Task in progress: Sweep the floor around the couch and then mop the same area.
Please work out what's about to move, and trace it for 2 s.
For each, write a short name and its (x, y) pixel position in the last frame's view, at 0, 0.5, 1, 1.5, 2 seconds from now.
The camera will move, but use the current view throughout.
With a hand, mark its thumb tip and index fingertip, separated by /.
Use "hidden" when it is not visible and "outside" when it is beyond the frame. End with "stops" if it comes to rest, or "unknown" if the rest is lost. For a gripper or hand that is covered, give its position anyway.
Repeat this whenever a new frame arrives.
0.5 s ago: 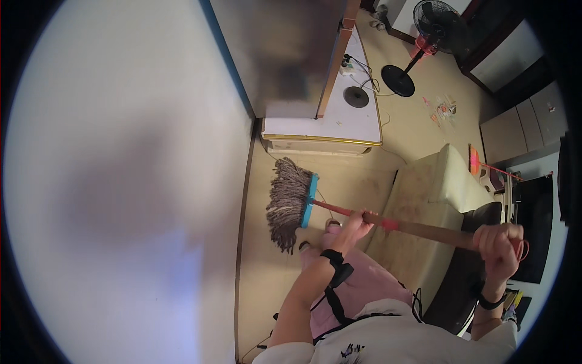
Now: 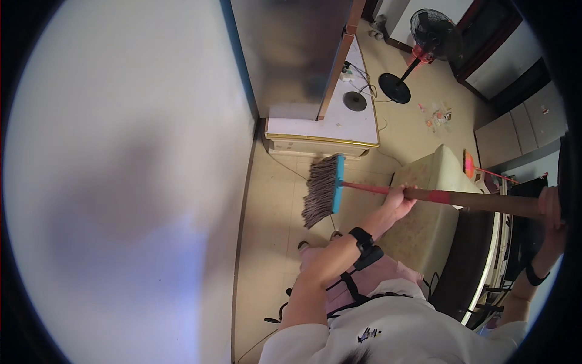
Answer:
string mop with blue head and wooden handle: (409, 193) (428, 188) (380, 209) (385, 211) (404, 183)
left hand: (408, 183)/(410, 185) (419, 178)/(421, 179) (380, 199)/(382, 200) (384, 198)/(386, 201) (389, 183)/(393, 186)

